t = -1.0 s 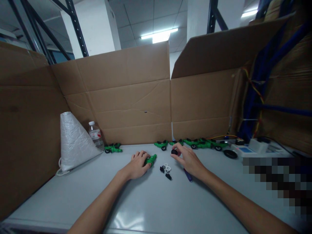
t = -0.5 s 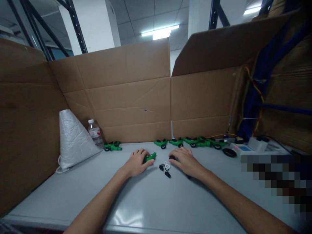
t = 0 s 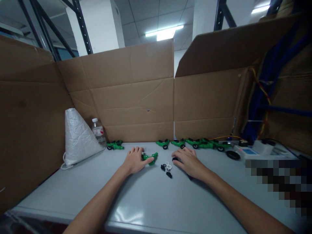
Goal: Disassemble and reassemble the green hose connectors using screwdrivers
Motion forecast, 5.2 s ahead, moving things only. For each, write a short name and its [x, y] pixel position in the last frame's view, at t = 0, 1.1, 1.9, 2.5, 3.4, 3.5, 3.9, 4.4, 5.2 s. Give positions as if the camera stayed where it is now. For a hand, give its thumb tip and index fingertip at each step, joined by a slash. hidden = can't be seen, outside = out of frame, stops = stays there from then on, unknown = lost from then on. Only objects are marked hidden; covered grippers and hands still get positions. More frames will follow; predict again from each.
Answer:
green plastic toy body: [151, 158] [150, 156] [151, 157] [152, 157] [158, 156] [159, 156] [160, 154] [159, 154] [152, 150]
left hand: [152, 158]/[145, 153] [153, 161]/[143, 156] [149, 155]/[144, 154] [153, 165]/[147, 153] [156, 164]/[154, 145] [156, 164]/[155, 146] [159, 161]/[155, 144] [157, 153]/[154, 145] [151, 149]/[148, 142]
right hand: [174, 160]/[172, 159] [173, 161]/[173, 161] [175, 157]/[172, 154] [175, 160]/[173, 157] [169, 157]/[168, 156] [169, 155]/[169, 156] [171, 153]/[169, 152] [169, 155]/[166, 149] [168, 164]/[167, 164]

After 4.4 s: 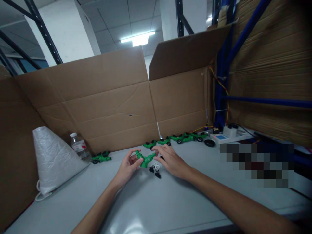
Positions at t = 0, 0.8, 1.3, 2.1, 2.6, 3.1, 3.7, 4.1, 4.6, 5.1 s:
green plastic toy body: [146, 159] [139, 156] [138, 156] [138, 156] [140, 158] [147, 160] [147, 162] [147, 161] [149, 163] [149, 165]
oblong black plastic piece: [158, 175] [158, 175] [158, 175] [152, 172] [157, 156] [155, 156] [151, 161] [152, 160] [153, 162] [152, 163]
left hand: [143, 159]/[141, 151] [138, 156]/[134, 149] [137, 155]/[133, 151] [137, 154]/[136, 153] [140, 155]/[139, 153] [146, 160]/[146, 155] [150, 164]/[147, 159] [150, 166]/[147, 162] [152, 166]/[146, 166] [150, 163]/[149, 162]
right hand: [156, 158]/[152, 153] [156, 167]/[155, 168] [158, 162]/[158, 165] [151, 173]/[151, 174] [156, 156]/[153, 158] [155, 153]/[154, 157] [152, 160]/[152, 160] [153, 160]/[152, 162] [154, 162]/[154, 164] [153, 160]/[155, 163]

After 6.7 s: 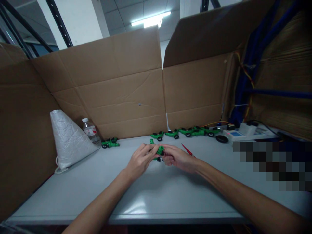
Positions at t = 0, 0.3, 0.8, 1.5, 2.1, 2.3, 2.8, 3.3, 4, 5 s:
green plastic toy body: [158, 150] [160, 149] [162, 154] [159, 154] [161, 155] [161, 156] [159, 150] [160, 154] [161, 152] [158, 153]
left hand: [157, 157]/[162, 147] [160, 154]/[163, 147] [159, 149]/[165, 151] [159, 153]/[163, 152] [160, 149]/[166, 150] [159, 149]/[166, 154] [159, 158]/[162, 147] [158, 148]/[162, 155] [163, 157]/[164, 151] [160, 153]/[164, 150]
right hand: [160, 150]/[159, 152] [164, 144]/[165, 152] [165, 149]/[166, 153] [162, 147]/[166, 154] [166, 148]/[167, 153] [164, 150]/[166, 155] [161, 146]/[161, 153] [164, 148]/[165, 154] stops

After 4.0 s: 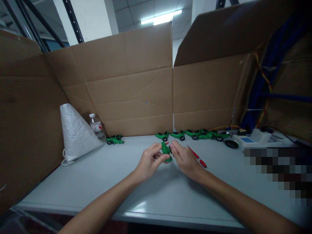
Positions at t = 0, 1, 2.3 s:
green plastic toy body: [166, 152] [164, 152] [158, 146]
left hand: [169, 157]/[170, 151] [166, 153]/[170, 150] [156, 140]/[160, 139]
right hand: [171, 147]/[172, 153] [170, 148]/[170, 154] [174, 146]/[172, 143]

